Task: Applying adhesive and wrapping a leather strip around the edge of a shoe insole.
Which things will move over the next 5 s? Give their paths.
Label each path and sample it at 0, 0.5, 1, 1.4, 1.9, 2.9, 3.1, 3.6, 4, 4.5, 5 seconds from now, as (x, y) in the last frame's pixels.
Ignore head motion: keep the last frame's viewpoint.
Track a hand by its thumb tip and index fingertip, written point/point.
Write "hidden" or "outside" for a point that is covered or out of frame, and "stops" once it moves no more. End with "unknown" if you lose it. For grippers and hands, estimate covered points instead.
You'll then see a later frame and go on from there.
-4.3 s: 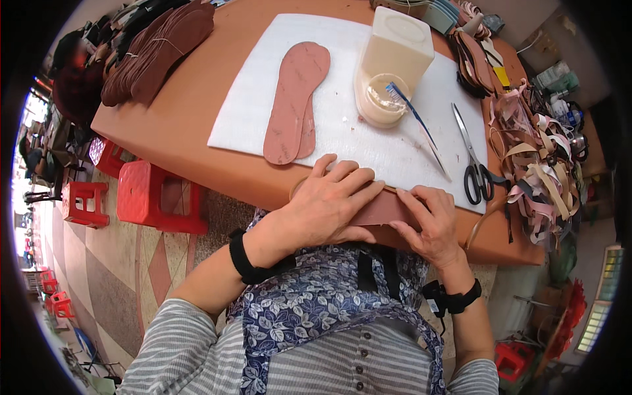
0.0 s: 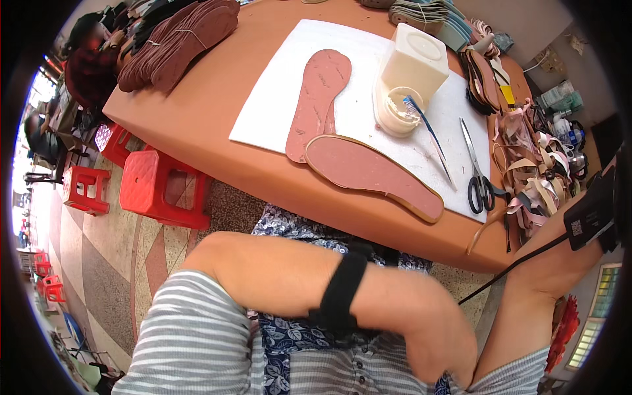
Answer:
blue and white toothbrush: (430, 130) (430, 130) (431, 132) (435, 137) (426, 199) (429, 204) (429, 206) (418, 204) (410, 201) (401, 195) (419, 203)
left hand: (425, 370)/(459, 366) (409, 241)/(442, 221) (342, 199)/(359, 169) (349, 198)/(368, 188) (349, 200)/(371, 197) (368, 207)/(386, 204) (366, 209)/(387, 204) (333, 181)/(342, 161) stops

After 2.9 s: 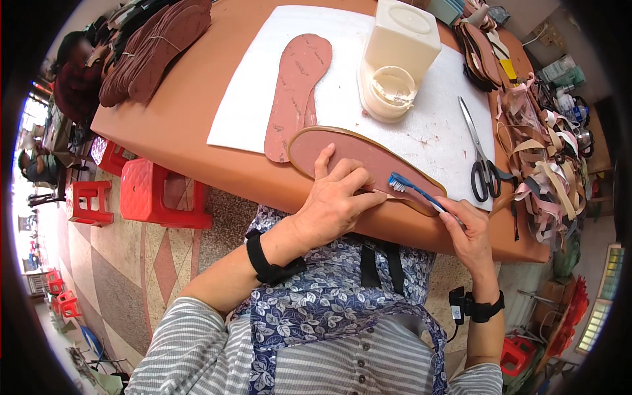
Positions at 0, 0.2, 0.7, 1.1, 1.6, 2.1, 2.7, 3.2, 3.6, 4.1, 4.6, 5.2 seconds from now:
reddish-brown insole with tan edge trim: (371, 166) (372, 166) (355, 167) (352, 166) (351, 165) (352, 165) (353, 166) (355, 166) (362, 177) (368, 181) (368, 178) (367, 176)
blue and white toothbrush: (428, 197) (427, 199) (414, 198) (405, 196) (395, 190) (415, 198) (443, 203) (424, 195) (434, 197) (423, 185) (422, 171) (426, 170)
left hand: (362, 201)/(381, 197) (360, 204)/(382, 197) (321, 176)/(328, 155) (324, 179)/(328, 154) (322, 177)/(329, 153) (324, 179)/(328, 154) (323, 177)/(329, 152) (340, 194)/(342, 148) (340, 206)/(349, 162) (366, 204)/(364, 156) (371, 198)/(365, 152) (370, 198)/(363, 148)
right hand: (443, 214)/(439, 197) (445, 215)/(441, 199) (440, 212)/(434, 194) (430, 209)/(423, 190) (422, 204)/(414, 185) (439, 210)/(432, 193) (456, 218)/(452, 201) (438, 214)/(436, 198) (446, 217)/(445, 200) (421, 217)/(432, 188) (412, 201)/(420, 186) (414, 202)/(418, 192)

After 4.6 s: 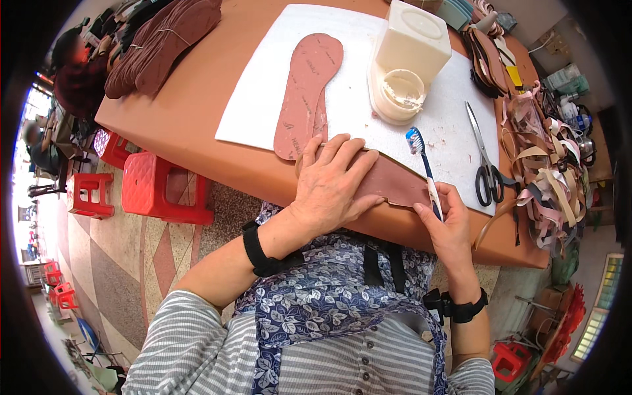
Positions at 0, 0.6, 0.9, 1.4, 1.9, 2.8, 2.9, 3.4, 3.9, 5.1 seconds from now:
blue and white toothbrush: (429, 174) (431, 173) (431, 173) (426, 177) (439, 208) (437, 207) (437, 208) (430, 211) (447, 189) (442, 104)
left hand: (377, 198)/(373, 153) (376, 199)/(371, 149) (376, 197)/(371, 148) (376, 196)/(373, 149) (373, 200)/(375, 150) (375, 220)/(388, 209) (376, 218)/(386, 210) (373, 218)/(388, 209) (370, 216)/(389, 209) (366, 220)/(391, 212)
right hand: (417, 203)/(425, 188) (419, 204)/(423, 194) (419, 204)/(422, 196) (425, 205)/(425, 195) (449, 227)/(449, 213) (448, 224)/(450, 208) (450, 223)/(450, 207) (449, 226)/(447, 210) (459, 206)/(458, 191) (463, 122)/(461, 109)

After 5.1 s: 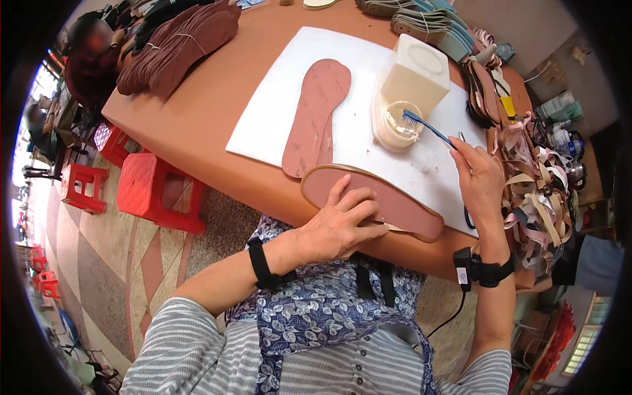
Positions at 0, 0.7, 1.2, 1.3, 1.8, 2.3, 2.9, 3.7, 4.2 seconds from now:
blue and white toothbrush: (437, 133) (438, 229) (426, 230) (425, 230) (422, 228) (429, 223) (437, 212) (444, 207) (432, 208)
left hand: (361, 238)/(385, 231) (363, 237)/(383, 229) (363, 234)/(381, 227) (362, 233)/(381, 225) (366, 229)/(376, 219) (367, 231)/(377, 217) (387, 225)/(395, 192) stops
right hand: (456, 151)/(455, 138) (450, 243)/(447, 229) (444, 243)/(441, 229) (444, 243)/(440, 229) (440, 240)/(436, 226) (442, 237)/(439, 223) (442, 233)/(442, 220) (445, 231)/(443, 222) (423, 225)/(412, 229)

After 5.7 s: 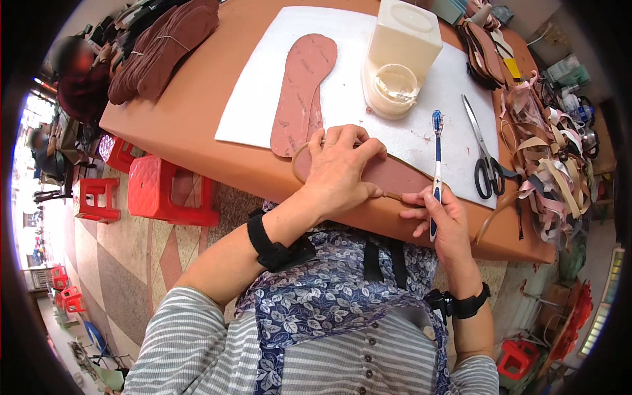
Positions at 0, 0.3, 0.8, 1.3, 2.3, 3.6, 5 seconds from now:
blue and white toothbrush: (437, 172) (436, 173) (466, 138) (439, 104) (449, 132) (417, 184) (447, 198)
left hand: (374, 192)/(380, 156) (360, 173)/(368, 144) (354, 154)/(354, 151) (359, 161)/(359, 157) (359, 156)/(357, 153) (357, 150)/(351, 149) (355, 151)/(350, 149)
right hand: (429, 190)/(418, 194) (427, 193)/(417, 193) (466, 174)/(463, 161) (458, 126)/(452, 105) (464, 161)/(461, 142) (432, 205)/(431, 187) (458, 220)/(456, 205)

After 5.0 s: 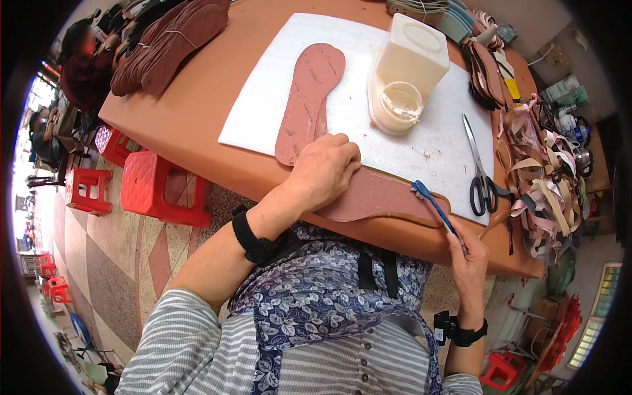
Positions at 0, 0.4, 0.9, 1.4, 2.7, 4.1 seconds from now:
reddish-brown insole with tan edge trim: (370, 195) (369, 194) (364, 192) (358, 191) (367, 190) (374, 193)
blue and white toothbrush: (441, 213) (430, 205) (416, 196) (395, 191) (445, 212) (430, 126)
left hand: (356, 163)/(351, 161) (355, 164)/(353, 162) (338, 172)/(339, 163) (329, 165)/(328, 162) (325, 163)/(324, 162) (339, 189)/(345, 160)
right hand: (451, 235)/(450, 220) (442, 225)/(442, 209) (431, 217)/(430, 200) (413, 212)/(411, 193) (453, 236)/(453, 222) (430, 186)/(440, 159)

